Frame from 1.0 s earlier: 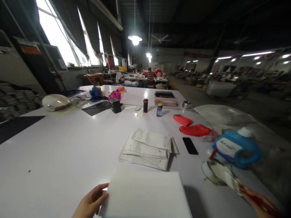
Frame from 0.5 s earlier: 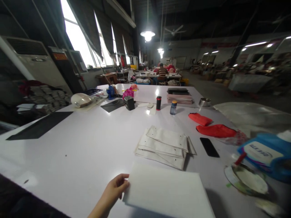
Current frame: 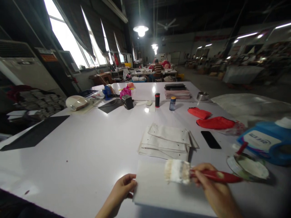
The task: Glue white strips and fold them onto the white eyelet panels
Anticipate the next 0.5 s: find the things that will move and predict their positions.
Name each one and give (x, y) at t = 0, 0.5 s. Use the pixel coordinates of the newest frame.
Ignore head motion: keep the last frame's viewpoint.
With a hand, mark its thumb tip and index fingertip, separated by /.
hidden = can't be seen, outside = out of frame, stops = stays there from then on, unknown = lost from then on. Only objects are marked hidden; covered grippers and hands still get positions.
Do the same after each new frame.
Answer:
red-handled glue brush: (193, 174) (209, 178)
right hand: (186, 171)/(187, 172) (210, 175)/(212, 177)

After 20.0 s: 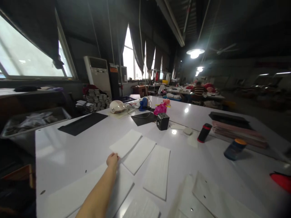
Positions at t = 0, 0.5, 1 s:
left hand: (117, 154)/(115, 153) (154, 217)/(154, 215) outside

